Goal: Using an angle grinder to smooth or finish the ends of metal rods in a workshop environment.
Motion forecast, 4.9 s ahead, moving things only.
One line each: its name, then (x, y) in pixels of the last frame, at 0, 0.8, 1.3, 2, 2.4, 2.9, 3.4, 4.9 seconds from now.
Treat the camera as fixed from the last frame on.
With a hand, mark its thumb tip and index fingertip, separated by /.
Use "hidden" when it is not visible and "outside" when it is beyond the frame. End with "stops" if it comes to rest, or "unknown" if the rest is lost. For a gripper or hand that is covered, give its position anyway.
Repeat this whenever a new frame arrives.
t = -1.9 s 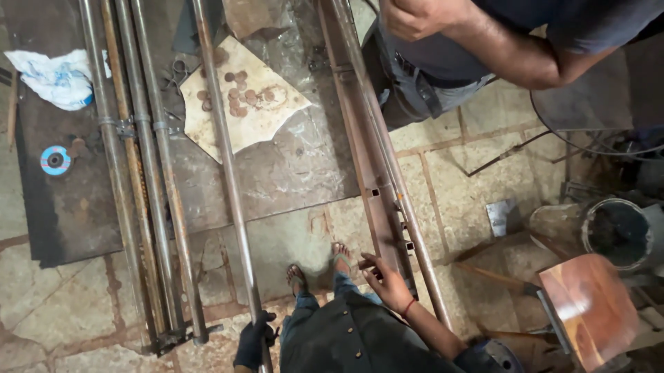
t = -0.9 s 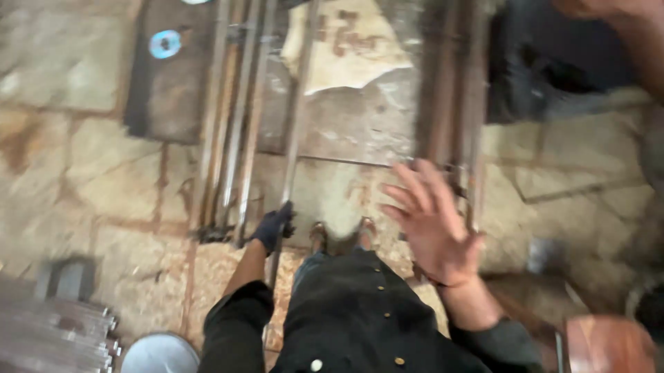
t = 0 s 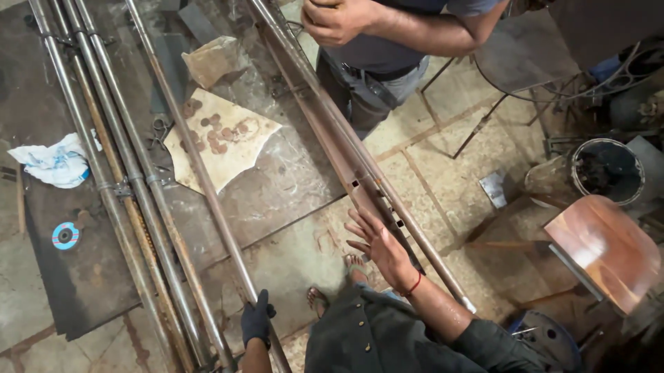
long steel pipe: (207, 186) (223, 207) (223, 179) (217, 207) (217, 208) (206, 234) (180, 269) (180, 269)
left hand: (266, 290)/(266, 304) (273, 299)/(246, 313) (268, 286)/(234, 297) (269, 266)/(227, 283) (259, 278)/(220, 293) (250, 294)/(220, 314) (296, 311)/(281, 317) (275, 261)/(268, 267)
right hand: (382, 231)/(358, 209) (453, 200)/(418, 156) (412, 228)/(374, 213) (440, 256)/(404, 226) (450, 276)/(419, 247) (444, 263)/(417, 241) (440, 220)/(410, 210) (346, 102)/(316, 112)

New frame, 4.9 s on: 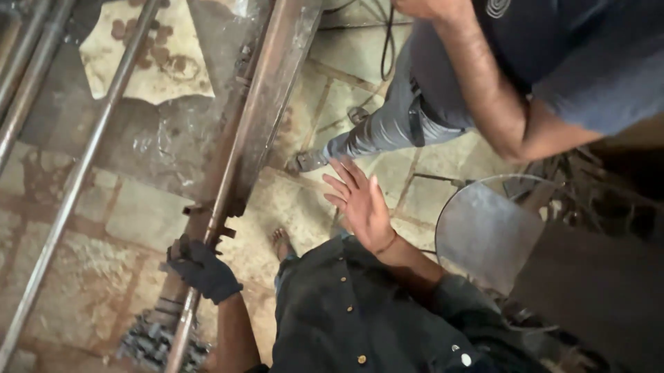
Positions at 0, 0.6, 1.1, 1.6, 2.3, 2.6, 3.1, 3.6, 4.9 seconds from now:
left hand: (193, 240)/(180, 238) (231, 259)/(231, 254) (253, 243)/(256, 239) (261, 249)/(267, 246) (264, 262)/(267, 259) (264, 273)/(267, 275) (263, 286)/(268, 290) (262, 274)/(267, 277) (273, 290)/(278, 294)
right hand: (375, 177)/(343, 158) (358, 146)/(325, 146) (359, 141)/(326, 140) (405, 121)/(402, 106) (339, 189)/(345, 186) (378, 215)/(382, 217) (377, 219)/(379, 224) (383, 217)/(385, 222) (357, 208)/(361, 200)

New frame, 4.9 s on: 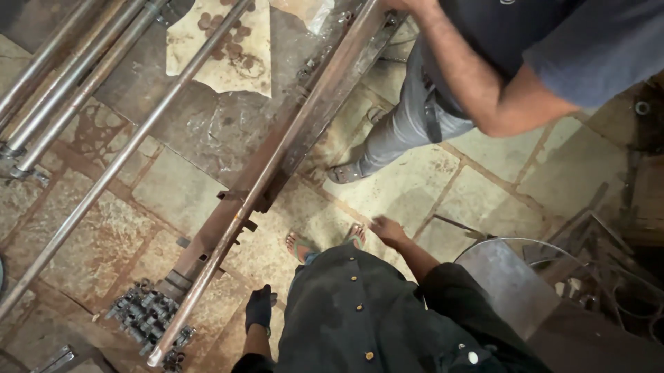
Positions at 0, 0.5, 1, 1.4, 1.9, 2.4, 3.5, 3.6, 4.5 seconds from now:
right hand: (369, 225)/(375, 218) (396, 249)/(398, 252) (393, 242)/(394, 243) (393, 247)/(395, 250) (391, 244)/(392, 246) (389, 240)/(390, 242) (397, 226)/(399, 224) (427, 200)/(415, 193) (399, 178)/(362, 186)

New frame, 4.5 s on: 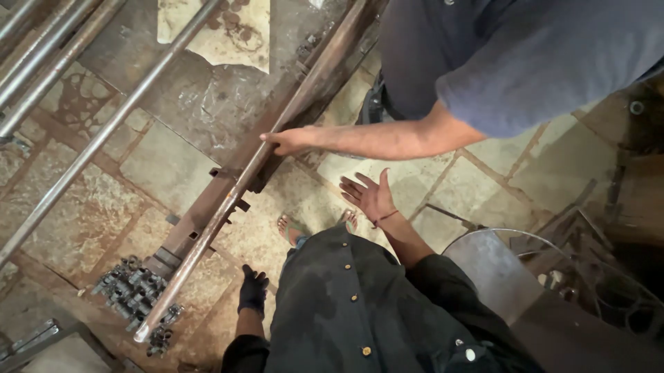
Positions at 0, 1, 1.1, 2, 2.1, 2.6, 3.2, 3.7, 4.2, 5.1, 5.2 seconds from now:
left hand: (249, 264)/(259, 268) (262, 301)/(269, 307) (264, 307)/(268, 315) (251, 303)/(258, 307) (251, 306)/(260, 310) (255, 296)/(261, 300) (261, 296)/(269, 303) (264, 295)/(269, 303) (249, 296)/(253, 301) (259, 299)/(259, 306) (256, 294)/(256, 302)
right hand: (388, 167)/(350, 173) (374, 236)/(378, 240) (374, 232)/(377, 235) (363, 232)/(367, 234) (362, 233)/(366, 234) (356, 228)/(359, 229) (365, 225)/(365, 223) (332, 192)/(334, 195) (251, 115)/(258, 125) (258, 116)/(275, 132) (314, 190)/(325, 205)

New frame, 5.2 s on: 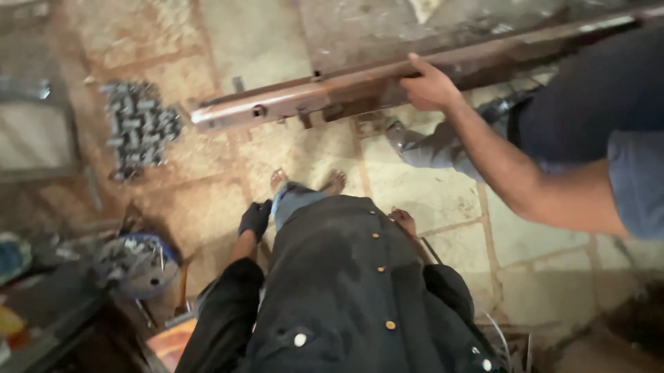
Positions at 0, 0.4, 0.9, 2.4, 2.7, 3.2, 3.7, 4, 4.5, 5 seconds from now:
left hand: (271, 199)/(263, 206) (266, 192)/(262, 203) (263, 188)/(260, 201) (266, 187)/(263, 194) (267, 190)/(265, 197) (268, 191)/(265, 199) (268, 191)/(265, 200) (268, 191)/(265, 200) (270, 191)/(266, 199) (267, 188)/(250, 188)
right hand: (395, 157)/(393, 178) (390, 207)/(389, 211) (385, 213)/(383, 216) (386, 212)/(385, 217) (387, 213)/(386, 218) (388, 211)/(388, 216) (387, 212)/(386, 217) (386, 211)/(386, 216) (384, 212)/(383, 216) (384, 216)/(383, 221)

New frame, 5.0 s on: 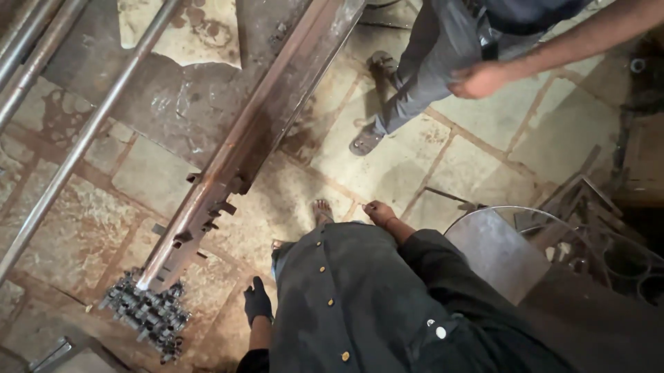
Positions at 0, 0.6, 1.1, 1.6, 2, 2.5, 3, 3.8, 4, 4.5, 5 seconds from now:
left hand: (257, 274)/(250, 284) (258, 278)/(265, 286) (264, 279)/(272, 292) (267, 276)/(264, 284) (264, 274)/(256, 282) (265, 276)/(269, 282) (263, 273)/(269, 279) (265, 271)/(268, 280) (266, 273)/(269, 281) (267, 273)/(271, 282) (230, 289)/(247, 280)
right hand: (362, 204)/(368, 207) (364, 206)/(370, 209) (364, 210)/(368, 211) (364, 205)/(369, 207) (361, 205)/(367, 207) (358, 207)/(364, 209) (356, 204)/(362, 207) (361, 203)/(365, 203) (361, 203)/(365, 206) (359, 201)/(363, 203) (407, 188)/(396, 191)

